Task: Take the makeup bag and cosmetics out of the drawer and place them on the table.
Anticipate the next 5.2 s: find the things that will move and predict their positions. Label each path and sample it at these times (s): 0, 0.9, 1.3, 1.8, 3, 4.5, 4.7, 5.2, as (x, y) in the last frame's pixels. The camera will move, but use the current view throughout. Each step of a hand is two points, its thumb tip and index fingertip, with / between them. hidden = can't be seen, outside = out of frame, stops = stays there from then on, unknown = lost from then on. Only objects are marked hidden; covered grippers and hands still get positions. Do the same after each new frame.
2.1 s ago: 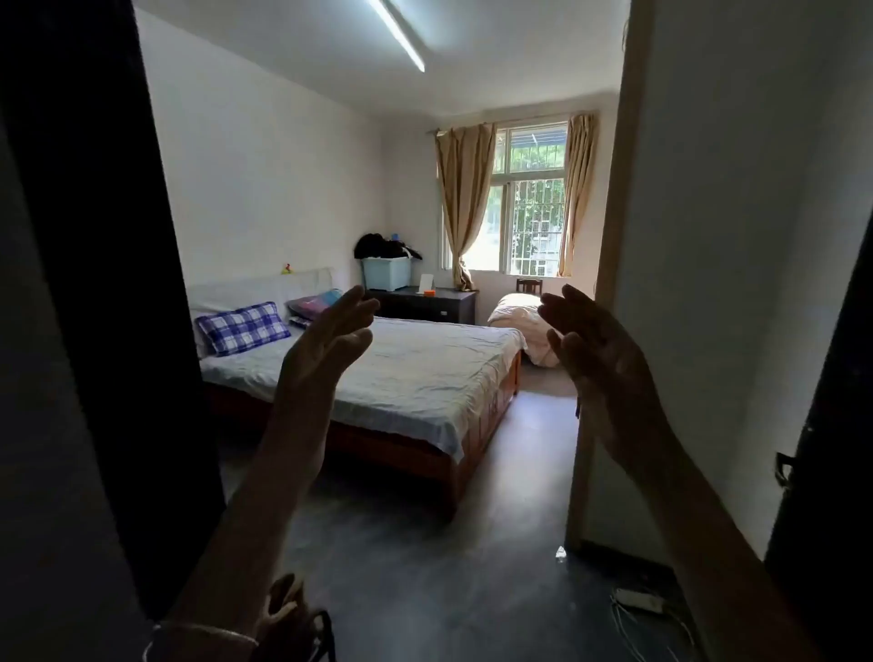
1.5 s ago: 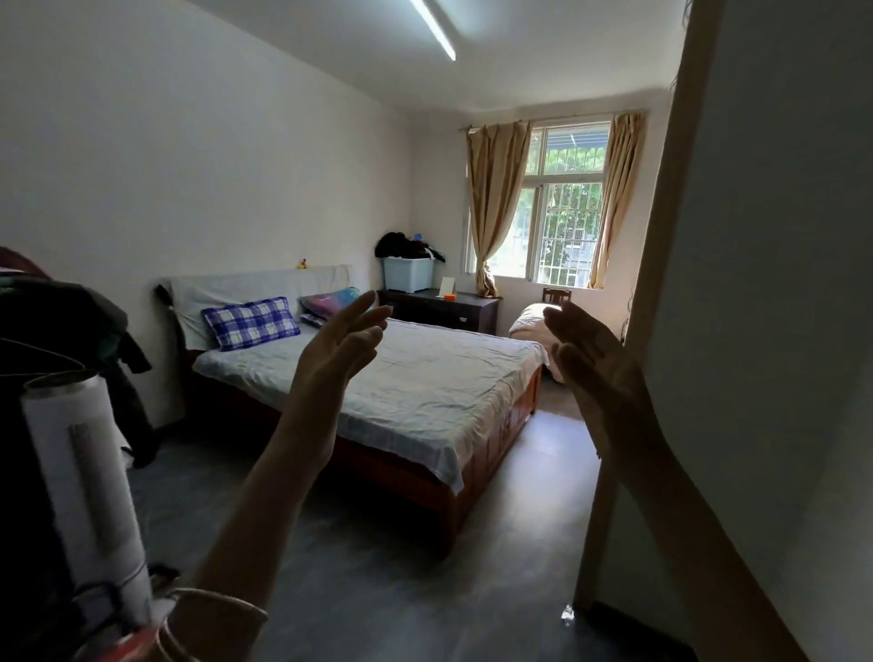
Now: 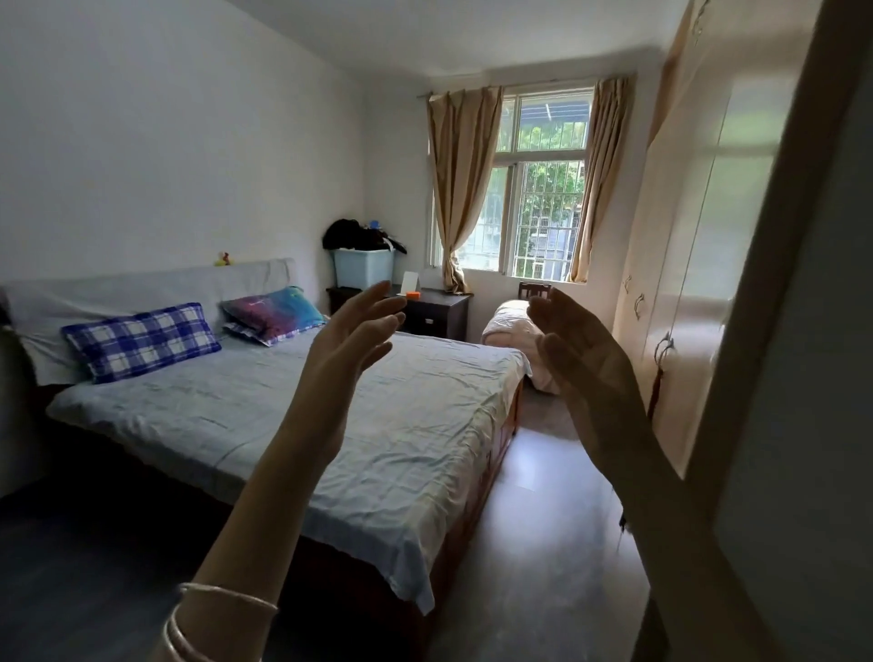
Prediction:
left hand: (405, 322)/(401, 278) (483, 262)/(483, 247) (500, 260)/(500, 248) (522, 252)/(520, 243) (519, 256)/(520, 249) (543, 285)/(542, 283) (546, 286)/(545, 285) (557, 284)/(556, 282)
right hand: (543, 342)/(541, 291) (538, 269)/(543, 255) (540, 264)/(546, 255) (556, 255)/(557, 249) (539, 258)/(542, 252) (559, 286)/(561, 285) (562, 290)/(564, 287) (570, 284)/(570, 283)

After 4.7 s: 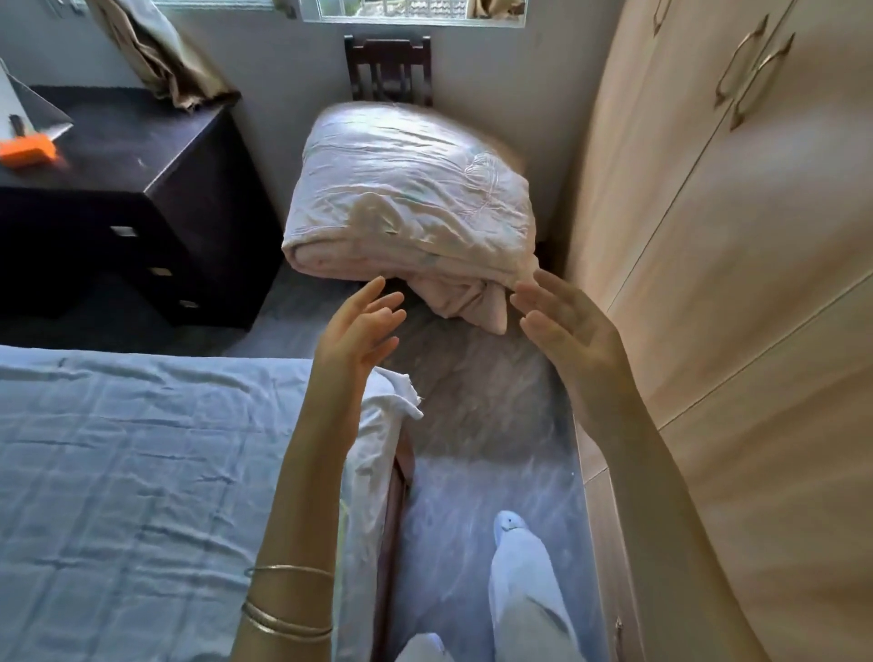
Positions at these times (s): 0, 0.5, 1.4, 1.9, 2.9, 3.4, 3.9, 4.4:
left hand: (401, 318)/(395, 277) (465, 186)/(458, 164) (271, 110)/(264, 99) (190, 113)/(178, 106) outside outside outside outside
right hand: (521, 317)/(527, 271) (541, 176)/(535, 151) (330, 100)/(329, 90) (239, 97)/(226, 90) (35, 103)/(16, 103) outside outside outside

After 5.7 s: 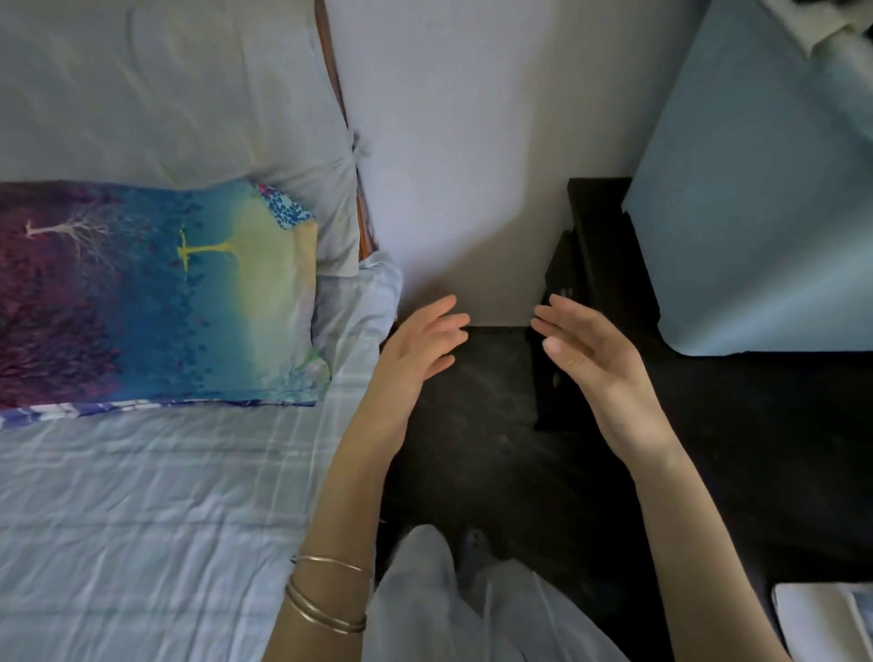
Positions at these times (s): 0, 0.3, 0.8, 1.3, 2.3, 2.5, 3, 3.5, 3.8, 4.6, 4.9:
dark wooden drawer: (563, 273) (563, 273) (563, 273) (563, 273) (568, 306) (570, 312) (568, 306) (540, 295) (524, 288) stops
white makeup pouch: hidden hidden hidden hidden hidden (578, 268) (578, 268) (578, 268) (578, 268) (523, 301) (525, 313)
left hand: (465, 335)/(466, 298) (458, 247)/(462, 223) (424, 147)/(444, 141) (490, 146)/(501, 143) (556, 269)/(565, 260) (560, 279)/(576, 269) (557, 289)/(580, 274) (511, 285)/(526, 274) (494, 282)/(508, 271) (508, 289)/(514, 280) (518, 296)/(513, 281)
right hand: (544, 344)/(545, 297) (522, 262)/(528, 232) (482, 164)/(501, 150) (525, 156)/(541, 159) (548, 272)/(573, 283) (549, 279)/(578, 286) (542, 285)/(564, 293) (501, 291)/(522, 301) (482, 290)/(501, 301) (521, 321)/(542, 337) (527, 327)/(549, 352)

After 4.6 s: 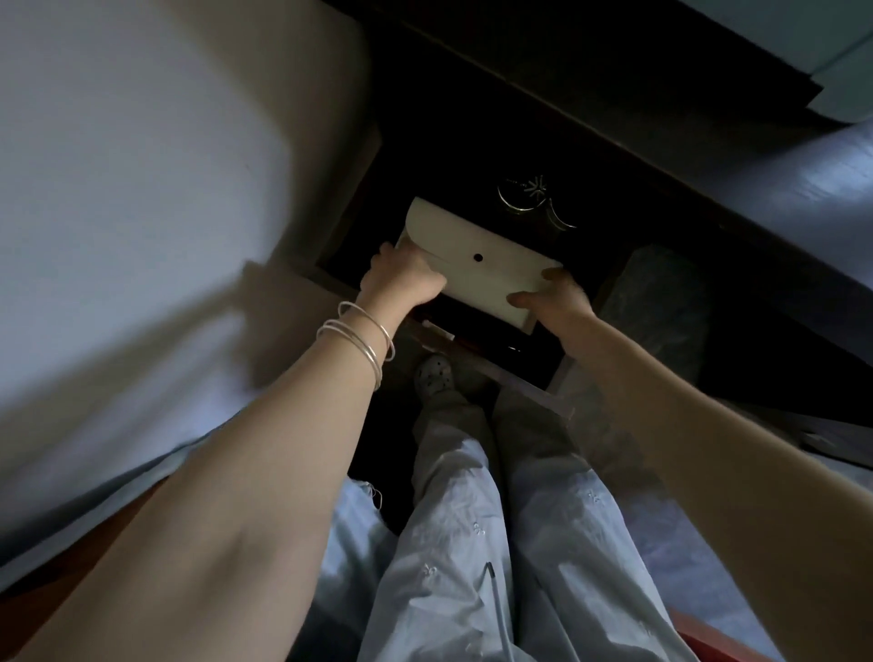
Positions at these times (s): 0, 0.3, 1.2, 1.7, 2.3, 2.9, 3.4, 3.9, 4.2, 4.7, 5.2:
white makeup pouch: (475, 266) (476, 265) (487, 243) (681, 244) outside outside outside stops
left hand: (435, 276)/(412, 247) (445, 260)/(396, 240) (421, 204)/(362, 191) (687, 169)/(579, 137) outside outside (732, 232)/(691, 216) (453, 298)/(451, 285) (406, 290)/(436, 284) (419, 291)/(437, 288) (436, 305)/(457, 274)
right hand: (511, 294)/(542, 271) (508, 283)/(553, 270) (533, 276)/(544, 296) (810, 284)/(823, 297) outside outside outside/(839, 226) (536, 320)/(522, 298) (486, 336)/(479, 319) (449, 327)/(454, 333) (472, 321)/(470, 333)

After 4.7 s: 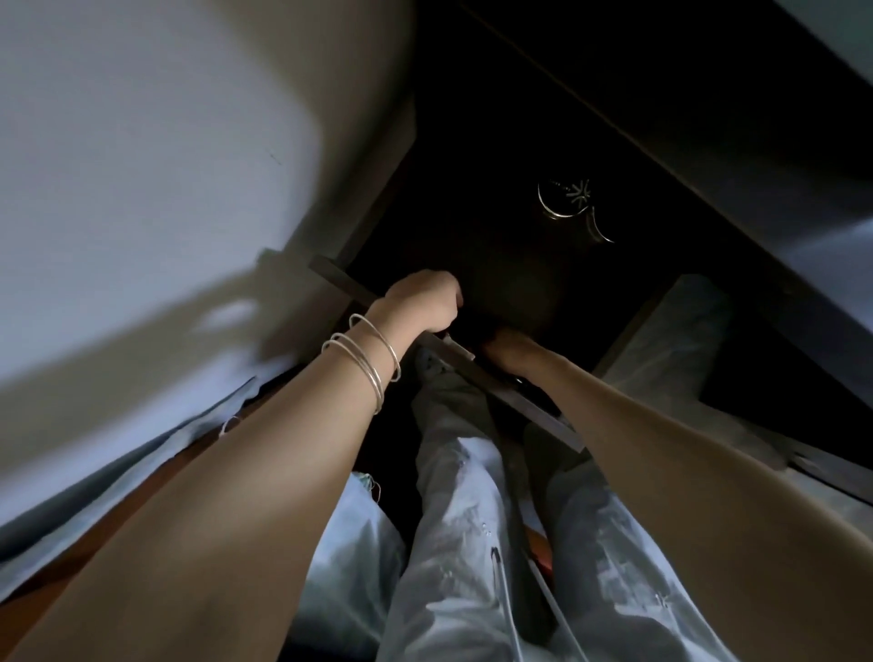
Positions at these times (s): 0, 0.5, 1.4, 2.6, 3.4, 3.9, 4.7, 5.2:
red and black makeup pens: (487, 342) (486, 336) outside outside outside stops
small cosmetic jar with ornate gold lid: (562, 198) (562, 198) (562, 198) (562, 198) (562, 198) (546, 204) (599, 270) outside
left hand: (443, 299)/(461, 294) (459, 318)/(485, 285) outside outside (552, 264)/(535, 224) (554, 224)/(536, 194) (621, 260)/(579, 238) outside
right hand: (468, 333)/(471, 336) (493, 336)/(489, 344) outside outside (563, 270)/(574, 208) (557, 192)/(555, 201) (578, 329)/(635, 216) outside

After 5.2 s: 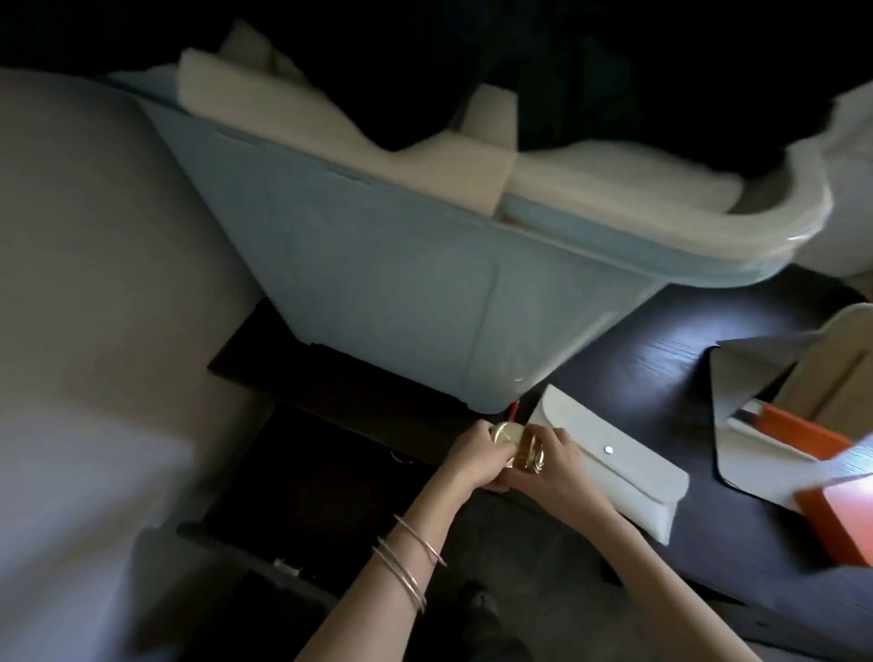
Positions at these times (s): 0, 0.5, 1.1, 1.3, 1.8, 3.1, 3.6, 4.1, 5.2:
small cosmetic jar with ornate gold lid: (518, 446) (572, 415) (579, 416) stops
cosmetic jar with smooth metallic lid: (402, 456) hidden hidden hidden (381, 458) (354, 512) (448, 476) (625, 458) (588, 412)
left hand: (513, 442)/(504, 433) (564, 422)/(565, 412) (379, 477)/(388, 455) (352, 491)/(362, 481) (366, 474)/(374, 463) (345, 503)/(341, 499) (436, 467)/(430, 463) (597, 457)/(598, 447) (342, 523)/(354, 516)
right hand: (492, 473)/(518, 427) (585, 417)/(590, 386) (396, 501)/(383, 466) (365, 518)/(362, 474) (369, 483)/(381, 446) (351, 535)/(350, 486) (436, 505)/(441, 439) (602, 470)/(620, 432) (373, 541)/(378, 513)

